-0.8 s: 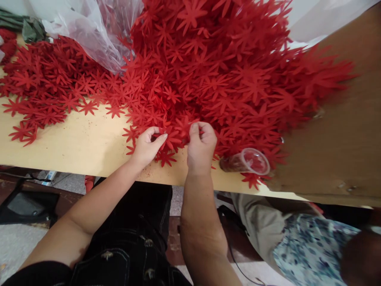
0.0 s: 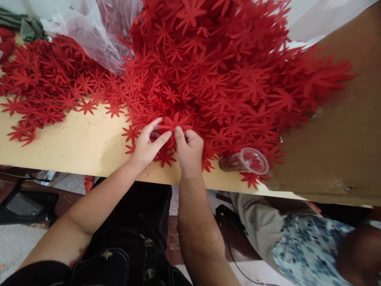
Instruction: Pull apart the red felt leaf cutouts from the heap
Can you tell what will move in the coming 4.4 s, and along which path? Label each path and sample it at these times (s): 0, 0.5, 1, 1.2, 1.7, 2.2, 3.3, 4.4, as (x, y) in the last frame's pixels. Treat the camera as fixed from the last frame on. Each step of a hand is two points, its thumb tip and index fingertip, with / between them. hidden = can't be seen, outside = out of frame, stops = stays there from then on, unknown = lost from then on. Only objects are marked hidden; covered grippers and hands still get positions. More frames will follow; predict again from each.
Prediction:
stack of red felt leaf cutouts: (174, 124) (163, 126) (180, 130) (181, 126) (169, 130) (167, 131) (192, 125) (169, 129)
left hand: (170, 134)/(165, 122) (157, 127)/(158, 128) (172, 137)/(170, 128) (177, 140)/(174, 131) (162, 132)/(160, 133) (164, 132)/(162, 133) (161, 132)/(161, 121) (165, 129)/(164, 127)
right hand: (177, 127)/(177, 142) (182, 129)/(188, 127) (180, 125)/(177, 137) (184, 124)/(176, 137) (195, 122)/(196, 126) (169, 130)/(168, 132) (195, 123)/(191, 130) (173, 127)/(172, 133)

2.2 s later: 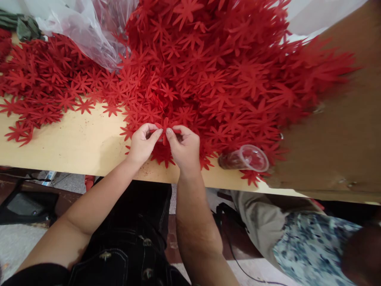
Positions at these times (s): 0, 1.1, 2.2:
stack of red felt leaf cutouts: (165, 130) (191, 123) (167, 127)
left hand: (163, 130)/(160, 132) (159, 130)/(159, 119) (163, 128)/(162, 125)
right hand: (167, 129)/(167, 130) (193, 121)/(190, 128) (170, 125)/(170, 132)

